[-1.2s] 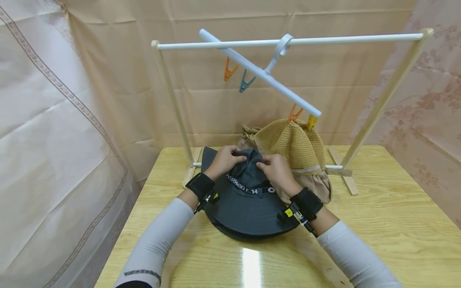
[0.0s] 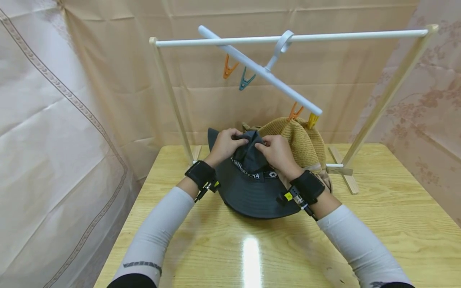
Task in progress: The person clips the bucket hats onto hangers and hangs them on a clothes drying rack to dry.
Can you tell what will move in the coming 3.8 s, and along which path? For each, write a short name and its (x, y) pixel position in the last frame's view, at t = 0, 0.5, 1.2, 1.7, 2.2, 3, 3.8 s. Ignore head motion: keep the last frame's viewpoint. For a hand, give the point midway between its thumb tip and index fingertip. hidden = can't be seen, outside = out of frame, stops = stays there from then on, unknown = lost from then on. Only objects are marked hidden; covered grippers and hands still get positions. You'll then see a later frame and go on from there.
dark gray bucket hat: (251, 173) (253, 167) (255, 160) (253, 155) (252, 151) (252, 146) (252, 143)
left hand: (247, 138) (245, 132) (242, 124) (239, 119) (239, 115) (237, 109) (239, 92)
right hand: (256, 144) (255, 137) (252, 127) (248, 121) (248, 117) (247, 111) (247, 109)

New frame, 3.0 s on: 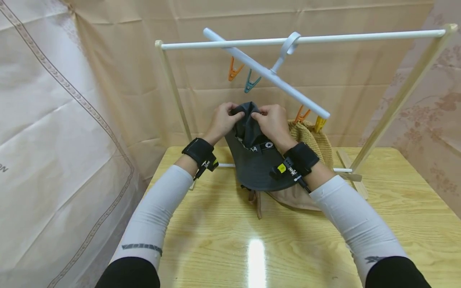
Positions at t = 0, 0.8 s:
left hand: (242, 111) (244, 94)

